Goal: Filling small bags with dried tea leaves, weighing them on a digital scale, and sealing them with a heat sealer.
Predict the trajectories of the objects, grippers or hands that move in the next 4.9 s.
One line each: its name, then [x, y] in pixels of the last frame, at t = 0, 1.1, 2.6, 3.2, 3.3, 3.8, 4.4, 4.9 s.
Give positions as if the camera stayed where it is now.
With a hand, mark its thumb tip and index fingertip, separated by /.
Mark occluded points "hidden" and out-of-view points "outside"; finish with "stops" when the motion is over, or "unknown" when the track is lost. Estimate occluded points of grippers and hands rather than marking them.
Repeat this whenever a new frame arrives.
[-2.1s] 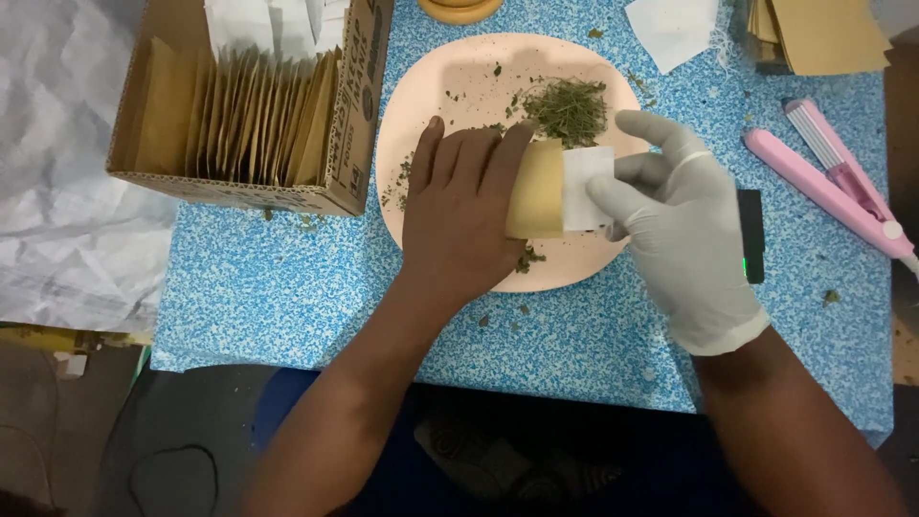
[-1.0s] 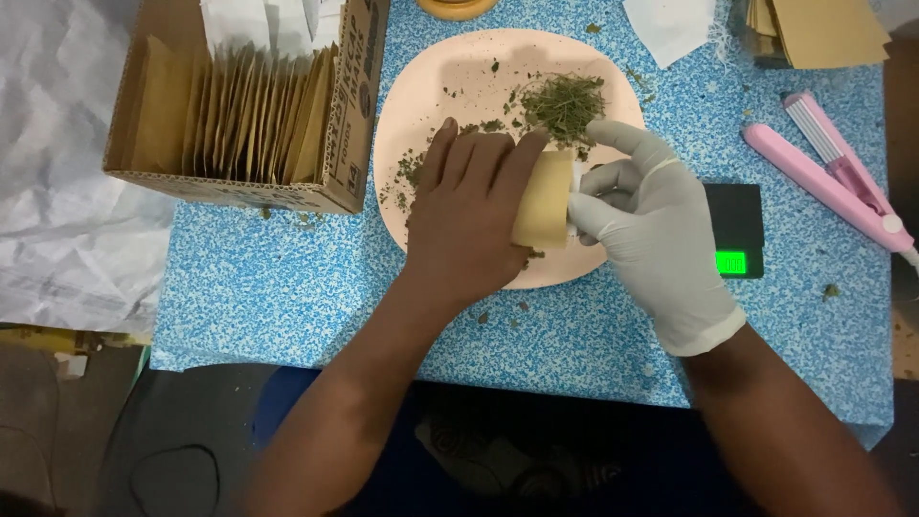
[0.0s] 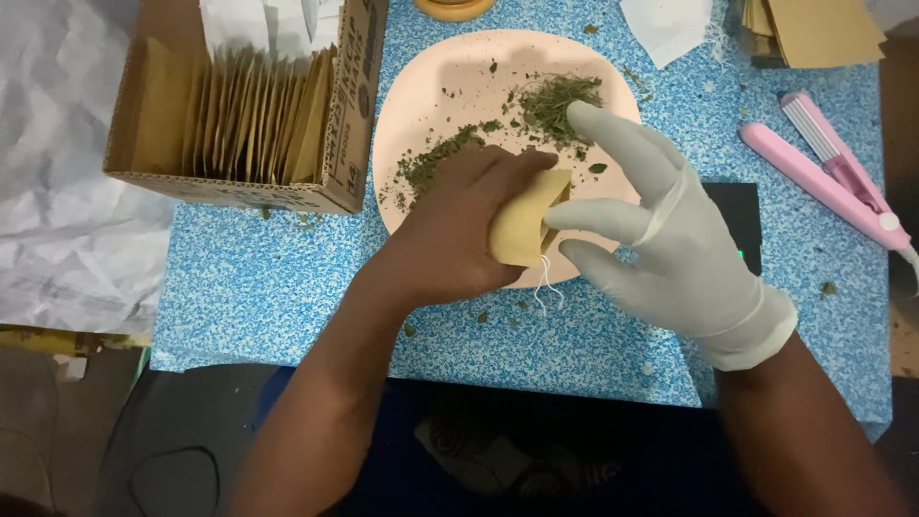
brown paper pouch: [521, 221] [536, 283] [518, 250] [527, 274] [528, 276] [526, 268] [528, 282] [523, 277]
left hand: [533, 267]/[553, 163] [526, 307]/[591, 268] [514, 281]/[560, 198] [558, 299]/[585, 225] [564, 300]/[589, 227] [528, 303]/[580, 220] [547, 316]/[593, 245] [556, 301]/[586, 228]
right hand: [568, 221]/[554, 221] [568, 272]/[587, 292] [558, 304]/[564, 262] [564, 245]/[584, 265] [568, 243]/[563, 273] [572, 296]/[564, 296] [541, 330]/[566, 296] [576, 340]/[567, 275]

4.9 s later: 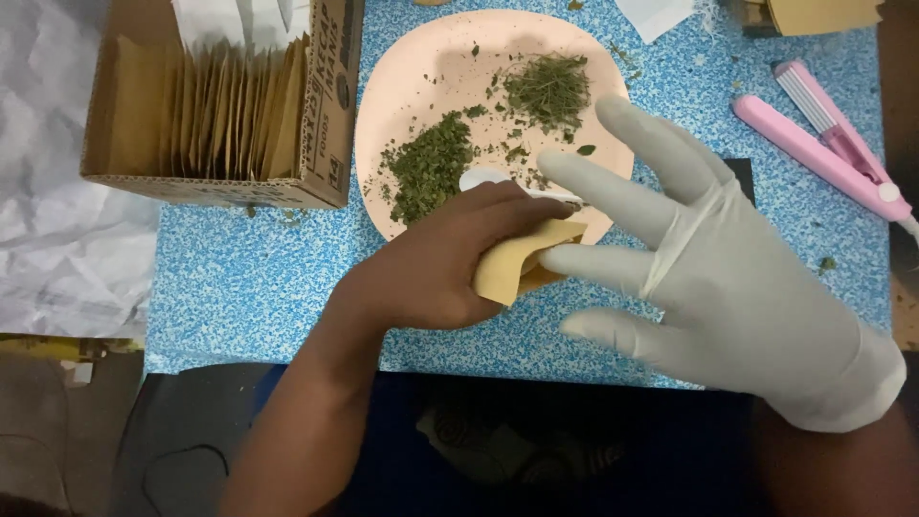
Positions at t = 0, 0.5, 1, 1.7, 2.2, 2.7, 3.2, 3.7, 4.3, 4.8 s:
brown paper pouch: [508, 264] [508, 264] [503, 270] [510, 183] [531, 199] [520, 197] [514, 198] [530, 204] [535, 225] [541, 230]
pink heat sealer: [824, 145] [824, 145] [824, 145] [824, 145] [824, 145] [824, 145] [826, 142] [807, 120] [601, 191] [602, 194]
left hand: [542, 287]/[571, 210] [520, 295]/[570, 210] [513, 299]/[575, 237] [558, 240]/[467, 100] [531, 210]/[528, 187] [502, 181]/[491, 206] [505, 173]/[511, 163] [511, 184]/[510, 190] [511, 197]/[523, 182] [519, 201]/[531, 185]
right hand: [561, 326]/[549, 260] [571, 319]/[572, 255] [526, 326]/[536, 282] [543, 228]/[558, 154] [587, 194]/[596, 118] [660, 140]/[672, 86] [793, 171]/[835, 112] [819, 153]/[757, 89] [612, 225]/[617, 164] [606, 228]/[620, 170]

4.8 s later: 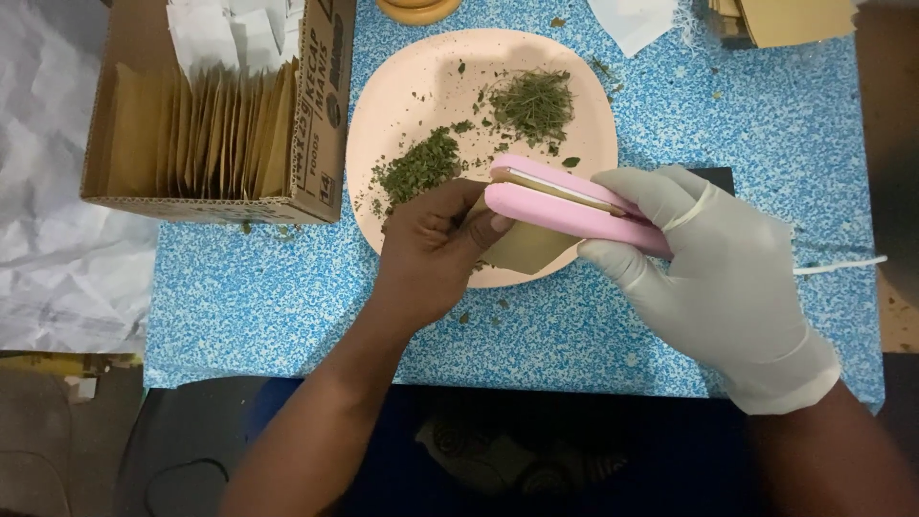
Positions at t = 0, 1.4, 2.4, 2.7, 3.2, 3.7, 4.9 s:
brown paper pouch: [526, 240] [556, 180] [556, 171] stops
pink heat sealer: [580, 204] [587, 186] stops
left hand: [502, 212]/[515, 196] [470, 189]/[470, 159] [474, 191]/[477, 162] stops
right hand: [588, 237]/[599, 180] [602, 203]/[626, 165] stops

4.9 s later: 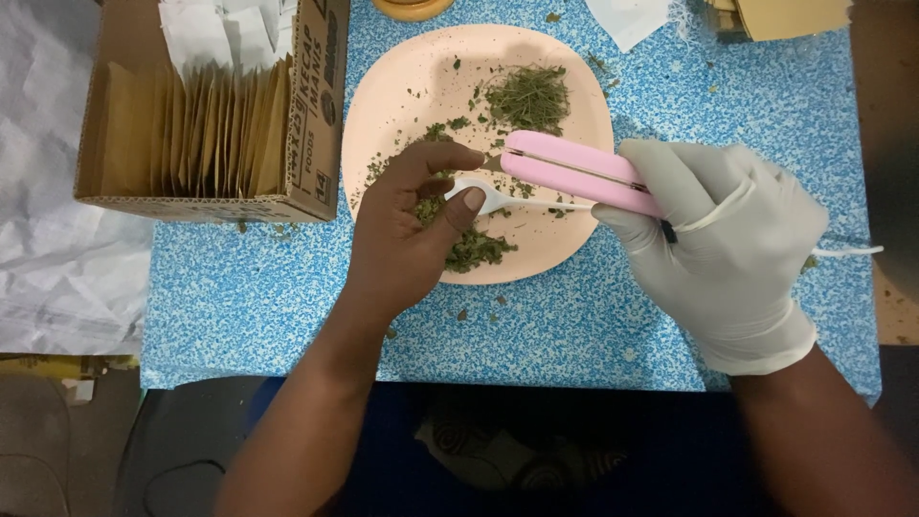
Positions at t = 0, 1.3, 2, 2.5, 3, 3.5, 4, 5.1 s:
brown paper pouch: [553, 167] [554, 165] [553, 170] [547, 176] [544, 186] [541, 191] [538, 197] [537, 198]
pink heat sealer: [586, 172] [587, 172] [583, 177] [577, 183] [572, 192] [569, 197] [565, 201] [562, 202]
left hand: [476, 189]/[479, 162] [478, 189]/[484, 163] [478, 191]/[483, 159] [480, 192]/[485, 163] [481, 192]/[484, 167] [484, 198]/[490, 175] [487, 200]/[497, 178] [490, 205]/[500, 187]
right hand: [598, 196]/[625, 153] [599, 196]/[627, 152] [601, 197]/[626, 157] [597, 208]/[622, 158] [591, 217]/[617, 171] [589, 222]/[611, 173] [588, 223]/[607, 175] [582, 223]/[605, 180]

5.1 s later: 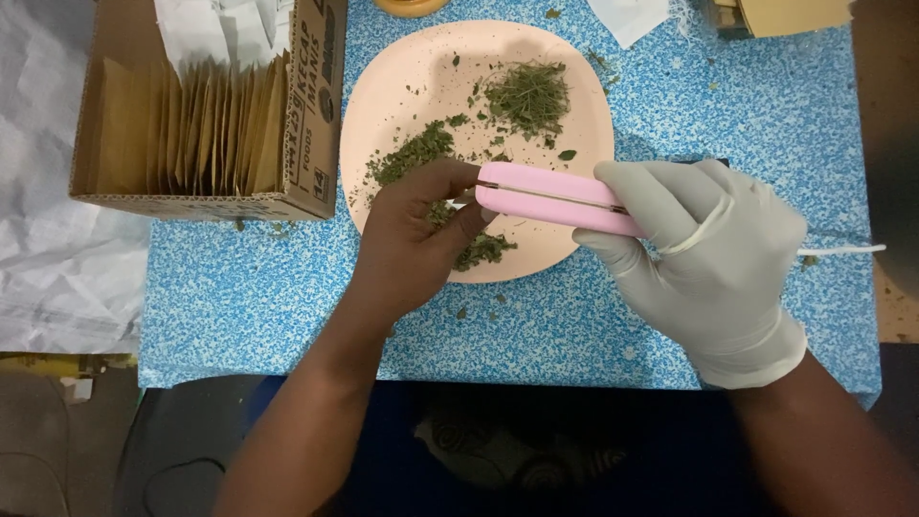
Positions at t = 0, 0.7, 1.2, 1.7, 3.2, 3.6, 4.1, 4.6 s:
brown paper pouch: [537, 195] [537, 195] [537, 195] [537, 195] [510, 169] [502, 220] [453, 221] outside
pink heat sealer: [563, 200] [563, 200] [563, 199] [563, 199] [777, 127] [777, 127] [777, 127] hidden
left hand: [490, 203]/[500, 184] [490, 205]/[500, 186] [491, 203]/[498, 185] [489, 204]/[499, 191] [492, 192]/[486, 168] [479, 198]/[461, 152] [430, 204]/[451, 148] outside
right hand: [582, 221]/[606, 177] [583, 213]/[605, 177] [584, 216]/[606, 175] [583, 217]/[604, 178] [582, 203]/[564, 132] [554, 234]/[538, 189] [568, 218]/[554, 160] [599, 197]/[598, 134]

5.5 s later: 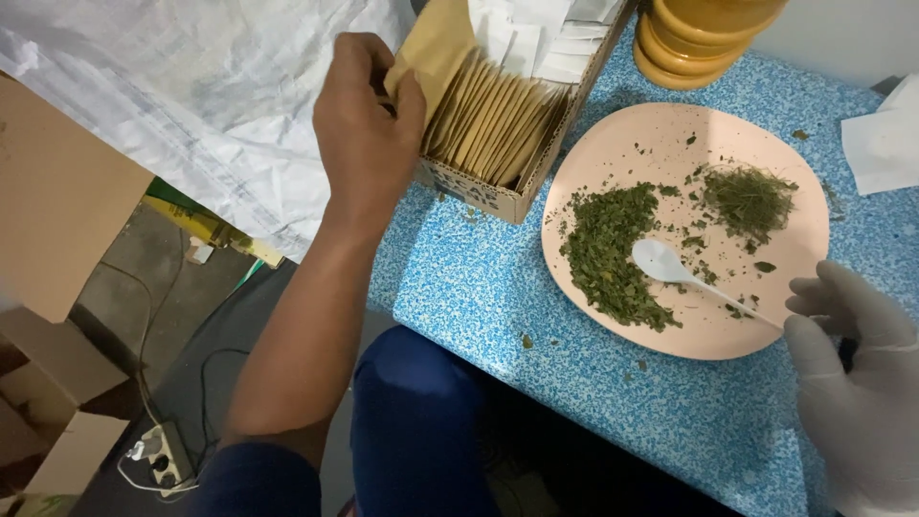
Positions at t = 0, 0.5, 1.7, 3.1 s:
left hand: [407, 74]/[388, 76] [402, 78]/[385, 73] [412, 93]/[417, 82] [453, 127]/[460, 64]
right hand: [801, 321]/[824, 266] [797, 318]/[827, 262] [793, 321]/[819, 264] [524, 127]/[541, 113]

